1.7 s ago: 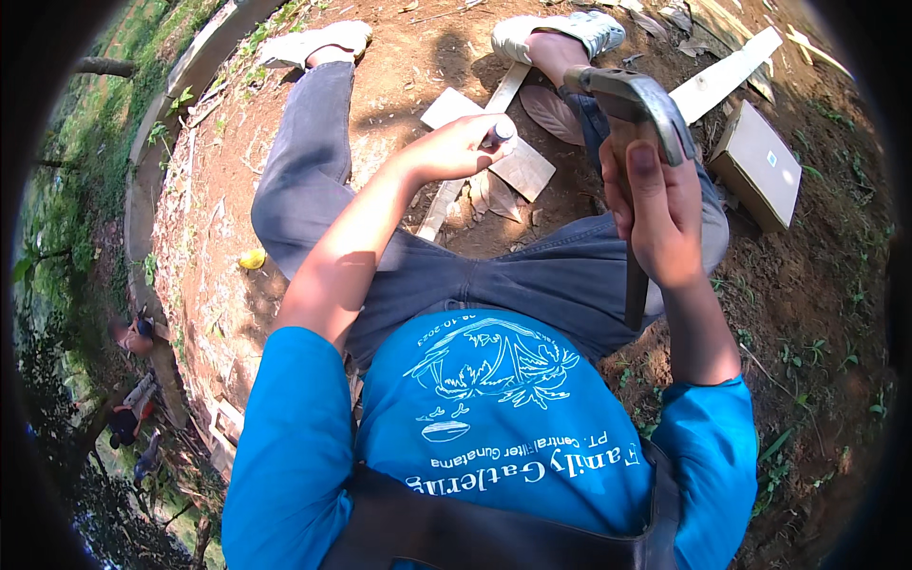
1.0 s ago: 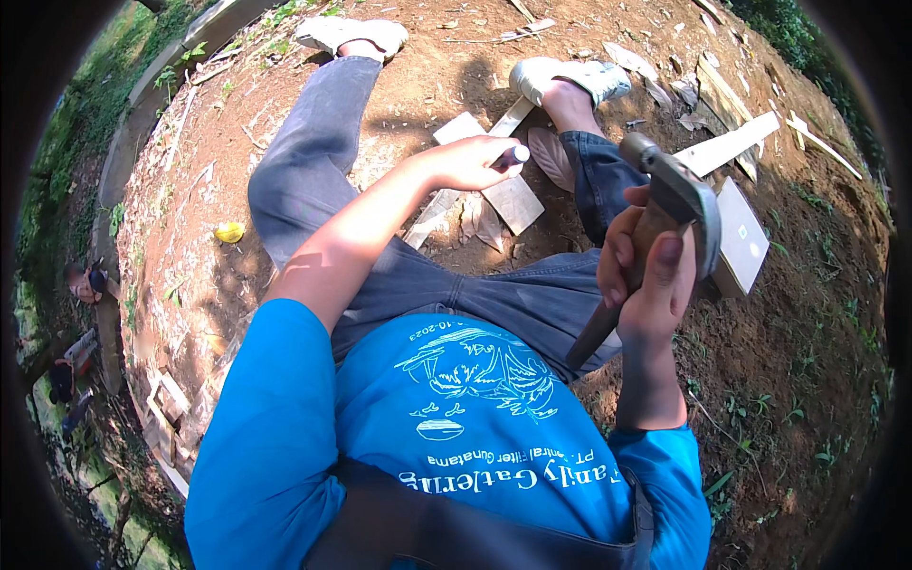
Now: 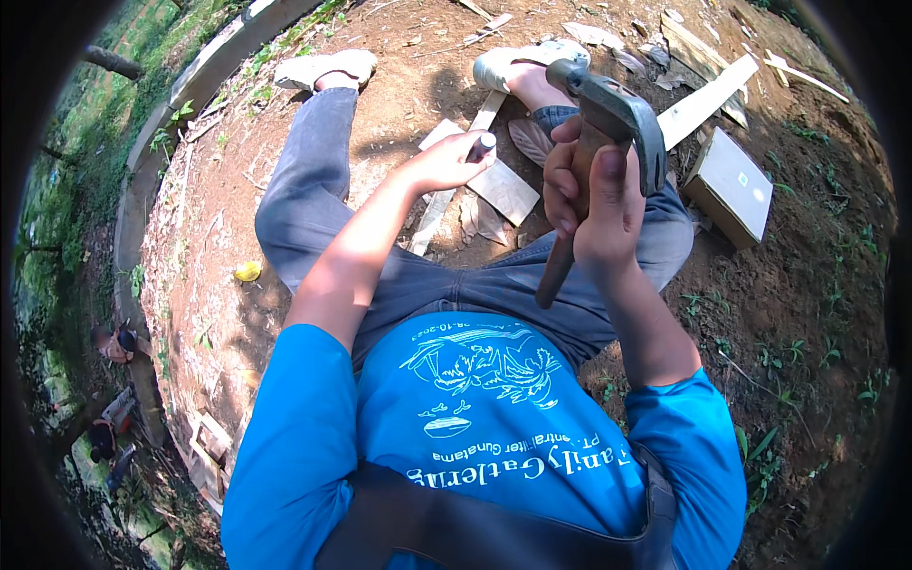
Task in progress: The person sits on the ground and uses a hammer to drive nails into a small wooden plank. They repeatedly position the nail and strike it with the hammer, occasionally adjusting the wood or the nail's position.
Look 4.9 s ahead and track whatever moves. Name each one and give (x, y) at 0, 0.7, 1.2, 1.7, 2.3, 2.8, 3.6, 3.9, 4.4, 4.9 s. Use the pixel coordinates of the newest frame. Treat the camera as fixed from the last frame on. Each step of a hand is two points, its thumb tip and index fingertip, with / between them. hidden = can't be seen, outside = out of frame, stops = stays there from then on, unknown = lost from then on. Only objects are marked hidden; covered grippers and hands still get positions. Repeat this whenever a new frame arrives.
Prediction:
claw hammer with wooden handle: (591, 164) (618, 214) (607, 218) (602, 220) (633, 146) (630, 171) (561, 173) (610, 196) (602, 227) (598, 231)
blue-handled chisel: (480, 147) (505, 208) (449, 133) (462, 132) (476, 139) (497, 135) (499, 134) (500, 132) (425, 124) (444, 121)
left hand: (489, 162)/(487, 153) (528, 225)/(528, 215) (473, 123)/(465, 132) (492, 135)/(475, 141) (502, 146)/(485, 142) (516, 145)/(506, 135) (520, 144)/(510, 132) (517, 141)/(508, 131) (441, 107)/(438, 115) (471, 115)/(462, 125)
right hand: (605, 143)/(554, 142) (642, 157)/(598, 165) (628, 161)/(584, 170) (619, 165)/(577, 178) (640, 113)/(588, 97) (654, 98)/(613, 122) (523, 120)/(521, 136) (599, 123)/(574, 130) (605, 183)/(575, 186) (602, 185)/(569, 190)

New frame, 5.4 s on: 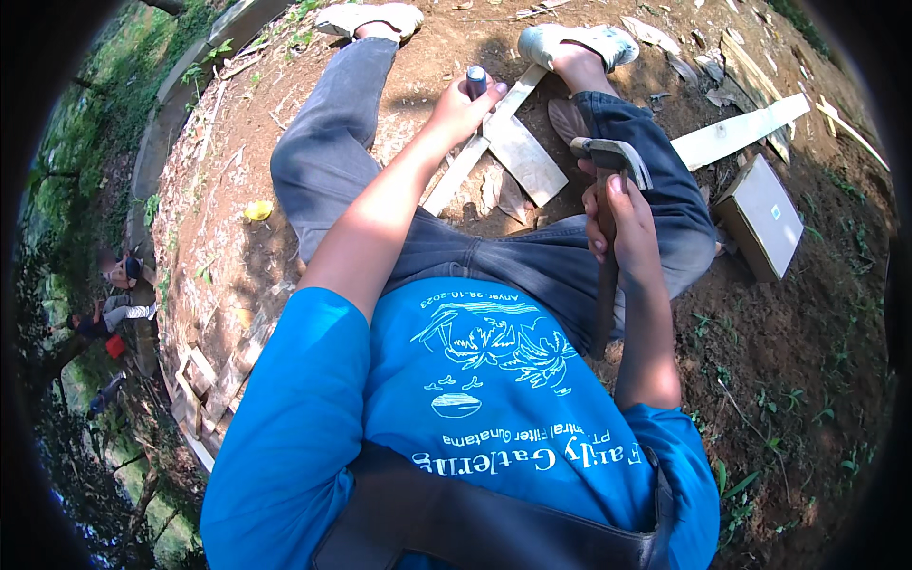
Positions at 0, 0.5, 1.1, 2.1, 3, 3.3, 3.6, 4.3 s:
claw hammer with wooden handle: (608, 221) (626, 62) (580, 99) (582, 74) (589, 146) (584, 140) (591, 140) (601, 150)
blue-handled chisel: (476, 88) (496, 92) (500, 93) (495, 95) (490, 97) (488, 97) (389, 86) (462, 80)
left hand: (507, 89)/(496, 94) (524, 97)/(513, 98) (524, 101)/(517, 94) (516, 109)/(506, 94) (518, 103)/(505, 105) (513, 103)/(503, 103) (374, 61)/(376, 70) (477, 62)/(470, 67)
right hand: (612, 174)/(582, 173) (598, 18)/(585, 33) (522, 54)/(540, 63) (529, 43)/(543, 65) (530, 86)/(539, 104) (546, 78)/(553, 92) (562, 78)/(567, 98) (580, 57)/(576, 68)

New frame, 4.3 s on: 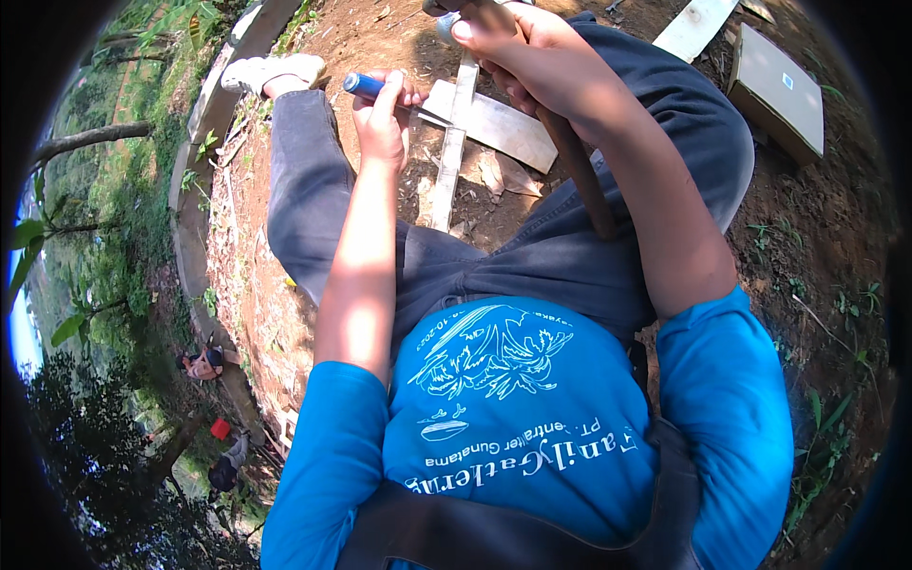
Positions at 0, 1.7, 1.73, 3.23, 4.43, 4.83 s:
claw hammer with wooden handle: (544, 107) (534, 104) (528, 101) (515, 85) (575, 161) (572, 157)
blue-handled chisel: (395, 97) (449, 96) (450, 96) (465, 94) (383, 114) (424, 90)
left hand: (398, 74)/(396, 81) (477, 93)/(464, 103) (478, 93)/(465, 102) (484, 93)/(478, 90) (374, 94)/(372, 99) (445, 83)/(440, 88)
right hand: (460, 24)/(470, 34) (477, 69)/(491, 85) (475, 71)/(488, 84) (470, 79)/(467, 75) (518, 125)/(535, 132) (516, 123)/(541, 138)

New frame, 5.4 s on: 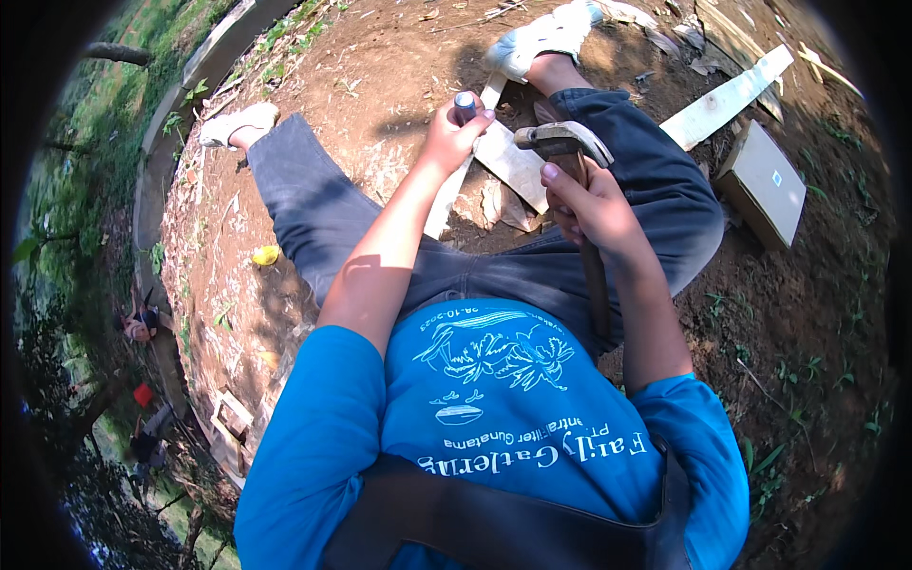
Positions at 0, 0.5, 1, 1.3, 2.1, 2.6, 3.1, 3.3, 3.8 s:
claw hammer with wooden handle: (579, 207) (637, 138) (634, 134) (635, 139) (578, 171) (611, 200) (616, 208) (615, 212) (618, 176)
blue-handled chisel: (465, 111) (478, 121) (494, 124) (498, 126) (486, 123) (434, 112) (467, 112) (464, 115) (481, 127)
left hand: (493, 113)/(482, 118) (505, 125)/(495, 122) (514, 129)/(507, 116) (515, 131)/(506, 116) (509, 123)/(501, 114) (447, 99)/(440, 105) (495, 118)/(481, 120) (494, 119)/(479, 123) (503, 130)/(489, 131)
right hand: (543, 168)/(550, 184) (613, 101)/(584, 100) (562, 109)/(552, 124) (560, 106)/(562, 140) (527, 138)/(529, 134) (580, 159)/(591, 184) (587, 171)/(595, 194) (583, 173)/(592, 193) (602, 133)/(572, 123)

